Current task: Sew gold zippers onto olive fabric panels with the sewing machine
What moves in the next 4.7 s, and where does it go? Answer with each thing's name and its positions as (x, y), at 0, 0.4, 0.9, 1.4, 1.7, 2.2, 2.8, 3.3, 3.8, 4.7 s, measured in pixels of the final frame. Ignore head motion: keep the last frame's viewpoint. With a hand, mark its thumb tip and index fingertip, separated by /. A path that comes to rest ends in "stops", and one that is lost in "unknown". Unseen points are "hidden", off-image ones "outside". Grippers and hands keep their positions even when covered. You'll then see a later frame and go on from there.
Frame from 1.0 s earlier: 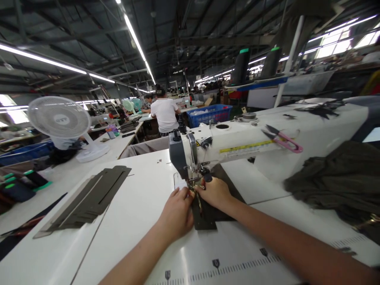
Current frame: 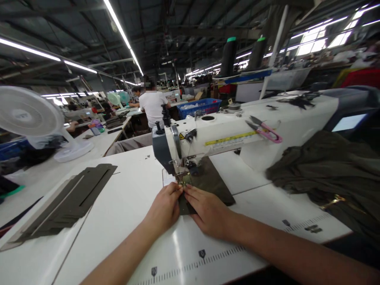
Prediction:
olive fabric panel with gold zipper: (205, 184) (203, 182) (203, 182) (202, 175) (203, 174) (201, 173) (203, 172) (196, 173) (212, 189) (205, 183)
left hand: (176, 202)/(186, 191) (175, 203)/(184, 193) (180, 200)/(184, 200) (178, 190)/(182, 190) (176, 196)/(182, 192) (179, 189)/(182, 189) (178, 190)/(181, 188) (182, 195)/(184, 188) (191, 200)/(193, 201) (165, 180)/(172, 194)
right hand: (191, 213)/(182, 193) (191, 202)/(184, 194) (195, 203)/(185, 200) (189, 191)/(181, 188) (186, 194)/(182, 186) (188, 184)/(181, 187) (187, 183)/(183, 187) (205, 180)/(202, 181) (190, 213)/(185, 223) unknown

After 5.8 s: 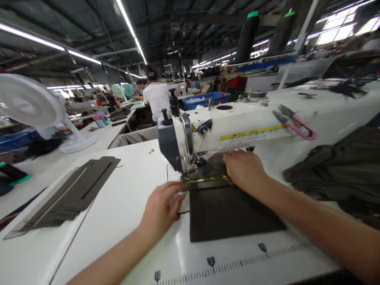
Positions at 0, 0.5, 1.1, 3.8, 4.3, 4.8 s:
left hand: (186, 196)/(190, 192) (186, 190)/(189, 191) (185, 185)/(188, 187) unknown
right hand: (216, 161)/(216, 165) (197, 188)/(191, 184) (196, 183)/(192, 184) outside outside unknown

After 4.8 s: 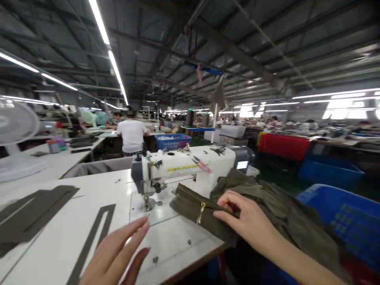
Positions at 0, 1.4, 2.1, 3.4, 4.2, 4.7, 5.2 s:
olive fabric panel with gold zipper: (203, 211) (176, 239) (176, 233) (173, 240) (173, 235) (176, 236) (178, 223)
olive slotted fabric strip: (95, 239) (95, 239) (95, 239) (99, 253) (129, 242) (153, 252) (152, 244)
left hand: (145, 248)/(152, 225) (161, 276)/(156, 227) (161, 278)/(152, 220) outside/(99, 271) (118, 226)/(128, 223) (142, 234)/(149, 230) (144, 231)/(150, 222)
right hand: (216, 210)/(223, 214) (179, 211)/(188, 223) (175, 195)/(176, 200) (158, 230)/(150, 223) (158, 230)/(152, 218) (158, 233)/(152, 218) (153, 233)/(147, 216)

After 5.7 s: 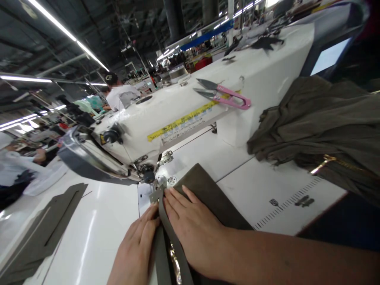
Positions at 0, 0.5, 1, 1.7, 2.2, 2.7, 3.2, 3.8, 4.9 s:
olive fabric panel with gold zipper: (202, 222) (201, 229) (194, 206) (196, 202) (196, 206) (190, 197) (189, 206) (190, 203) (183, 180)
olive slotted fabric strip: (169, 241) (175, 242) (174, 221) (175, 222) (176, 225) (169, 215) (162, 200) (163, 207) (164, 192)
left hand: (152, 238)/(163, 221) (152, 232)/(163, 216) (153, 210)/(162, 202) (154, 211)/(162, 201) (158, 208)/(162, 201) (156, 206)/(160, 202) (145, 214)/(155, 203) (157, 231)/(165, 220) (152, 204)/(160, 199)
right hand: (168, 231)/(159, 201) (172, 231)/(157, 208) (177, 209)/(163, 196) (176, 212)/(162, 196) (175, 209)/(162, 193) (168, 246)/(159, 226) (169, 265)/(158, 255) (180, 268)/(168, 259) (166, 221)/(163, 224)

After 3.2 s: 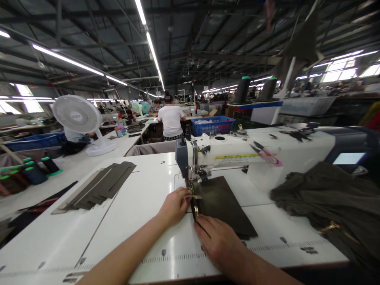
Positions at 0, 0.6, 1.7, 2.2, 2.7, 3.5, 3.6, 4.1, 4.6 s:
olive fabric panel with gold zipper: (221, 206) (220, 205) (216, 190) (218, 188) (217, 189) (215, 189) (216, 188) stops
left hand: (187, 198)/(194, 195) (190, 213)/(197, 209) (188, 196)/(193, 195) (189, 192)/(195, 194) (198, 210)/(202, 208) (195, 213)/(195, 214) (192, 215)/(190, 217) (192, 208)/(197, 205) (193, 199)/(197, 199)
right hand: (201, 233)/(193, 225) (206, 240)/(195, 233) (197, 210)/(193, 212) (195, 201)/(194, 194) (197, 187)/(195, 193) (201, 186)/(199, 188) (202, 197)/(197, 195) (204, 206)/(194, 202) (204, 198)/(196, 199)

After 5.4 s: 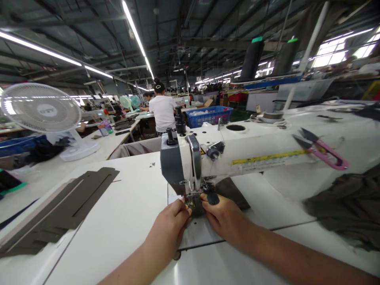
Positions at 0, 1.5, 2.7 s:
olive fabric panel with gold zipper: (224, 196) (224, 194) (245, 242)
olive slotted fabric strip: (195, 205) (195, 205) (221, 201)
right hand: (207, 207)/(200, 214) (204, 205)/(199, 210) (207, 284)/(200, 247)

